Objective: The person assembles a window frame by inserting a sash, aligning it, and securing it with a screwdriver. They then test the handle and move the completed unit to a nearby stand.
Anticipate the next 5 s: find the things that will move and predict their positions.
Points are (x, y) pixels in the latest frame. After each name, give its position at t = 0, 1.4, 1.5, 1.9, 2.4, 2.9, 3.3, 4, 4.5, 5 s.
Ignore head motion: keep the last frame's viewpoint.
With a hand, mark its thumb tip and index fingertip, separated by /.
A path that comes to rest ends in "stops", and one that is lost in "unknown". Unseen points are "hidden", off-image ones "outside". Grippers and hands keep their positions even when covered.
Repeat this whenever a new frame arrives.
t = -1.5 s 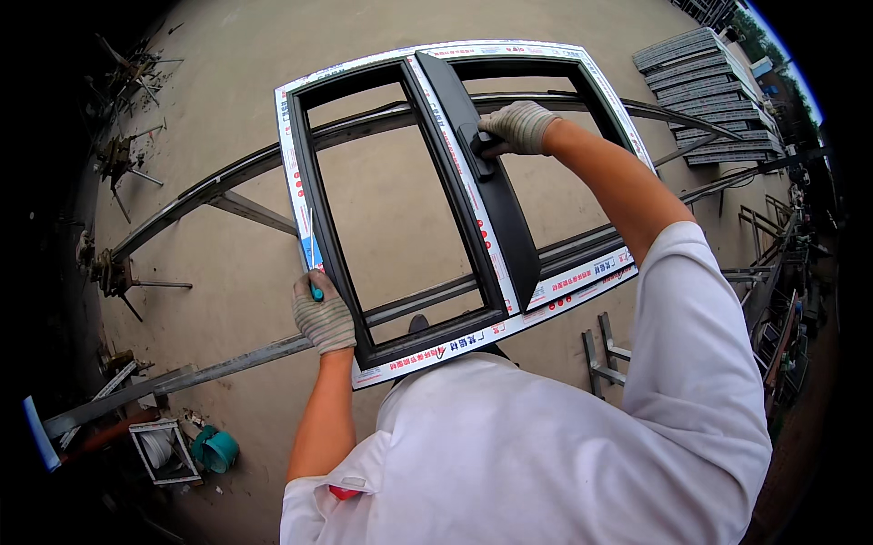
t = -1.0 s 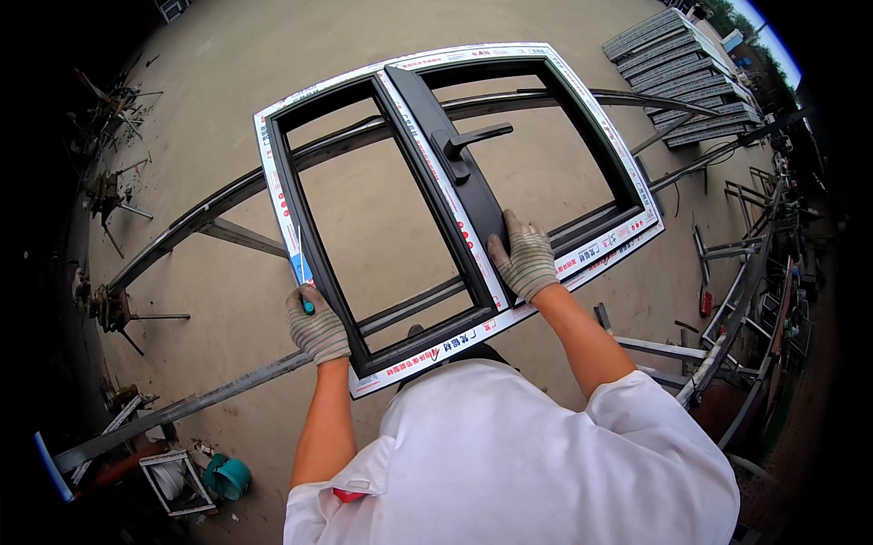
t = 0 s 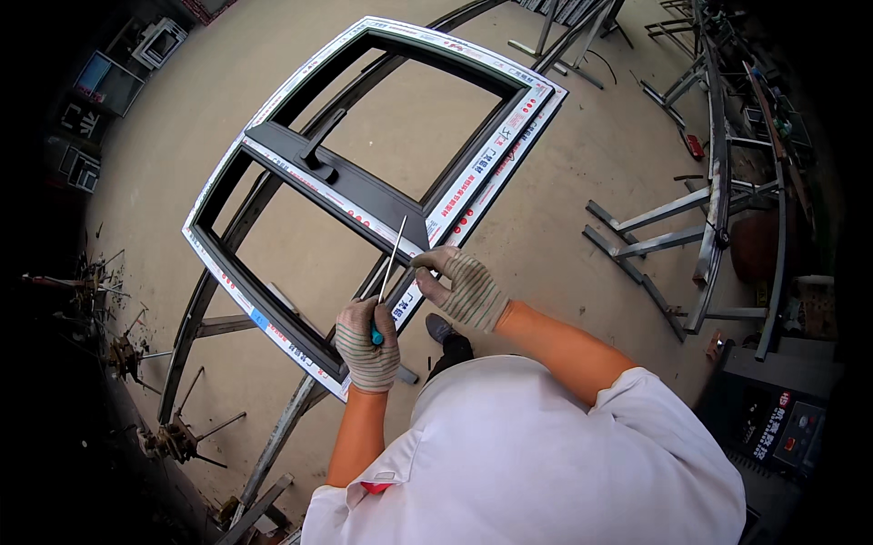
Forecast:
teal-handled screwdriver: (383, 297) (677, 515) (680, 524) outside outside hidden hidden hidden hidden hidden
left hand: (380, 308)/(375, 302) (525, 317)/(519, 320) (517, 317)/(512, 320) (566, 368)/(561, 371) (615, 373)/(609, 374) (775, 417)/(774, 405) unknown
right hand: (421, 277)/(422, 263) (673, 510)/(668, 513) (674, 522)/(669, 525) (655, 544)/(653, 544) (668, 525)/(666, 528) (637, 424)/(631, 429) (632, 374)/(626, 380) (634, 308)/(631, 313) (626, 295)/(622, 300) (606, 283)/(603, 289)

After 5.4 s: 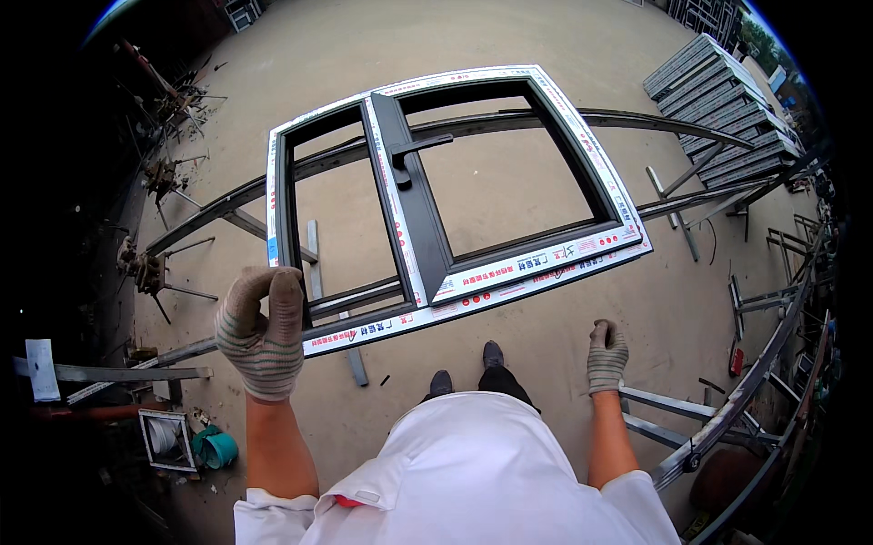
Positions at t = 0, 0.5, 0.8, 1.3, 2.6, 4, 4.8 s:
aluminium window frame with sash and black handle: (430, 198) (412, 190) (405, 195) (394, 190) (401, 194) stops
left hand: (287, 282)/(292, 280) (355, 305)/(350, 311) (361, 313)/(358, 319) stops
right hand: (599, 326)/(594, 328) (527, 252)/(530, 248) (528, 251)/(532, 250) stops

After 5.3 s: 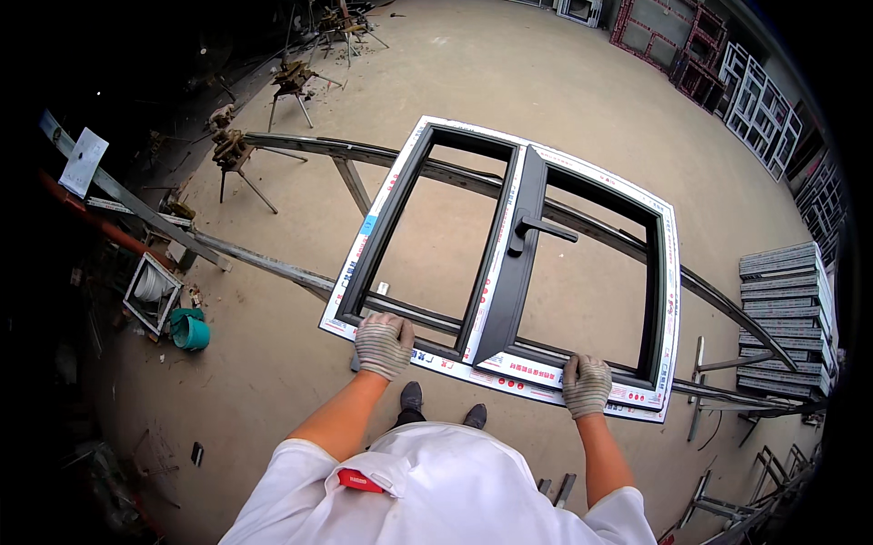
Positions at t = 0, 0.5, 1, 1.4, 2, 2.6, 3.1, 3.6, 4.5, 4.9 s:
aluminium window frame with sash and black handle: (516, 259) (510, 265) (515, 263) (526, 259) (524, 262) (518, 260) (527, 258) (510, 223) stops
left hand: (408, 324)/(403, 328) (404, 322)/(398, 327) (366, 363)/(364, 351) (288, 447)/(290, 449) (303, 463)/(309, 467) (302, 407)/(306, 410) (291, 428)/(297, 431) (216, 417)/(220, 418) (180, 296)/(185, 300) (192, 257)/(195, 262)
right hand: (573, 363)/(576, 362) (522, 359)/(529, 343) (517, 337)/(529, 338) (532, 314)/(553, 301) (541, 233)/(559, 250) (538, 227)/(529, 249) (548, 265)/(535, 273) (284, 263)/(289, 255) (302, 268)/(308, 280) (287, 257)/(290, 266)

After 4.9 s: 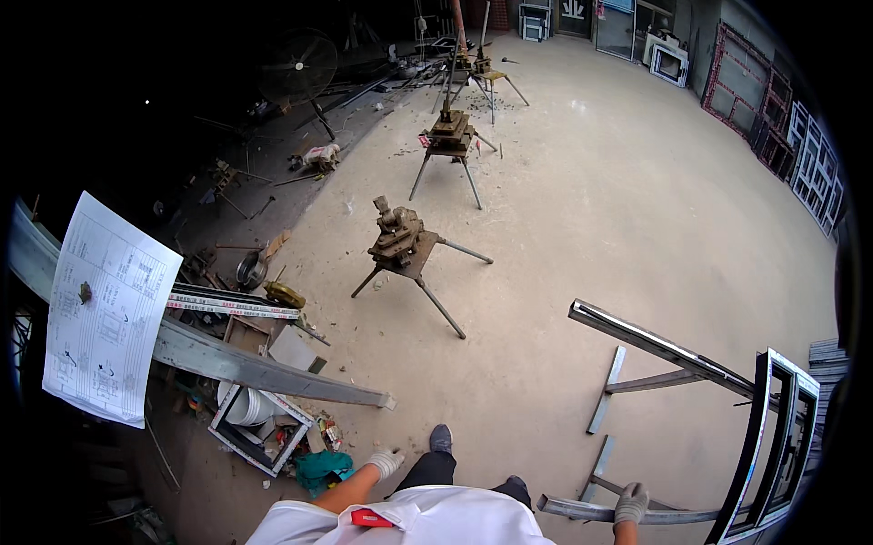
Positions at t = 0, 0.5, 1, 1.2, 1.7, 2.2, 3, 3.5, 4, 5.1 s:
left hand: (403, 452)/(400, 452) (412, 369)/(411, 376) (402, 297)/(402, 306) (433, 262)/(432, 273) (484, 188)/(481, 197) (510, 147)/(510, 156) (429, 149)/(433, 155) (412, 179)/(415, 182) (354, 186)/(356, 190) (301, 138)/(303, 140)
right hand: (633, 484)/(632, 490) (595, 439)/(592, 443) (583, 229)/(582, 247) (568, 206)/(569, 223) (617, 247)/(611, 252) (624, 183)/(622, 185) (528, 128)/(529, 132) (452, 112)/(455, 118) (437, 126)/(439, 129) (378, 97)/(377, 100)

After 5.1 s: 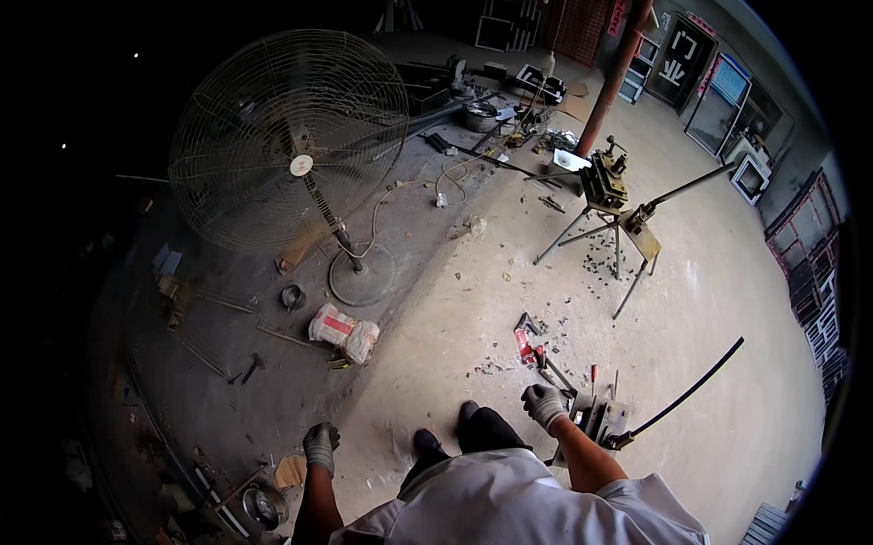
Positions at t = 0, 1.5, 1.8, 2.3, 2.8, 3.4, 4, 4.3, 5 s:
large black pedestal fan: (300, 166) (300, 166) (300, 166) (300, 166) (300, 166) (305, 163) (349, 203) (336, 202) (287, 172)
left hand: (327, 423)/(330, 425) (254, 453)/(253, 457) (227, 403)/(233, 404) (191, 371)/(195, 371) (176, 352)/(177, 354) (176, 296)/(179, 300) (194, 223)/(194, 224) (215, 200)/(214, 203) (249, 159)/(249, 164)
right hand: (526, 387)/(523, 400) (392, 332)/(394, 341) (362, 321)/(363, 329) (312, 314)/(312, 319) (263, 296)/(268, 302) (296, 179)/(312, 192) (352, 200)/(356, 211) (347, 206)/(350, 218) (299, 194)/(306, 202)

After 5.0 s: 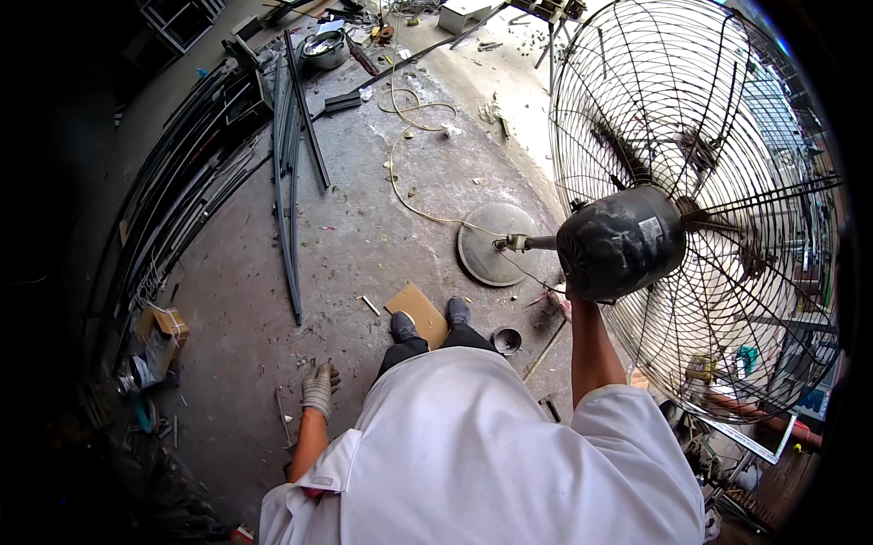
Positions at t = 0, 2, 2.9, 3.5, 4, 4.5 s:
large black pedestal fan: (655, 232) (487, 160) (436, 161) (401, 163) stops
left hand: (326, 363)/(331, 365) (384, 417)/(388, 418) (381, 408)/(386, 410) (370, 327)/(371, 332) (458, 288)/(462, 296) (514, 225)/(516, 234)
right hand: (574, 248)/(582, 244) (506, 208)/(507, 196) unknown

